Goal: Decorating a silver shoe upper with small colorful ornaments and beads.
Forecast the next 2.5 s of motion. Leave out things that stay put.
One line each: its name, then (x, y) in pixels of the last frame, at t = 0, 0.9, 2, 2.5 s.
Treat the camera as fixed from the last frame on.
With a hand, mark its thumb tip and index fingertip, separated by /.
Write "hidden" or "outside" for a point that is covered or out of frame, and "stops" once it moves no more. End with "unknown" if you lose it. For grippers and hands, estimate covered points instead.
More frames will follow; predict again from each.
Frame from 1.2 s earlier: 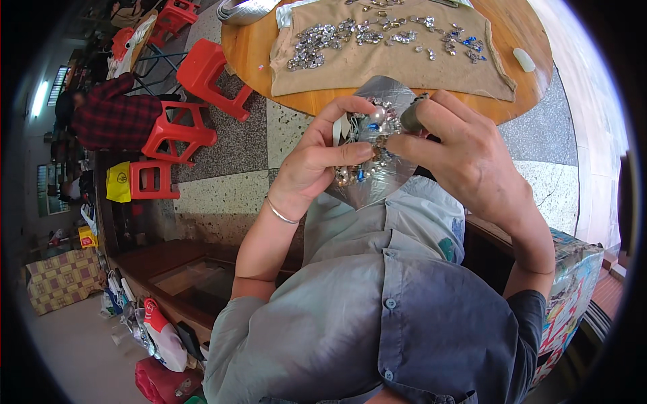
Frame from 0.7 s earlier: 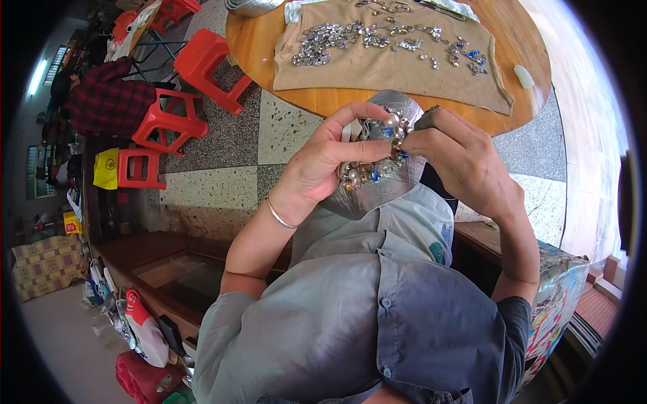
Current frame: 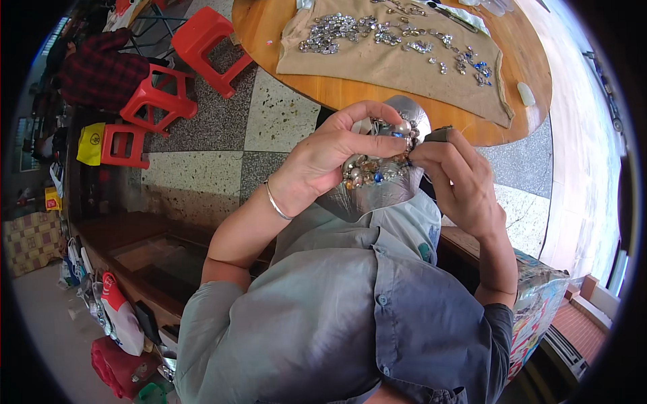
beaded silver shoe upper: (382, 162) (368, 168) (399, 131) (397, 134)
small dark gray tool: (438, 135) (417, 139) (435, 128) (428, 136)
left hand: (398, 146)/(396, 119) (383, 145)/(381, 126) (409, 119)/(396, 100) (412, 125)/(398, 108)
right hand: (430, 166)/(421, 155) (407, 160)/(402, 152) (425, 157)/(445, 102) (425, 161)/(437, 109)

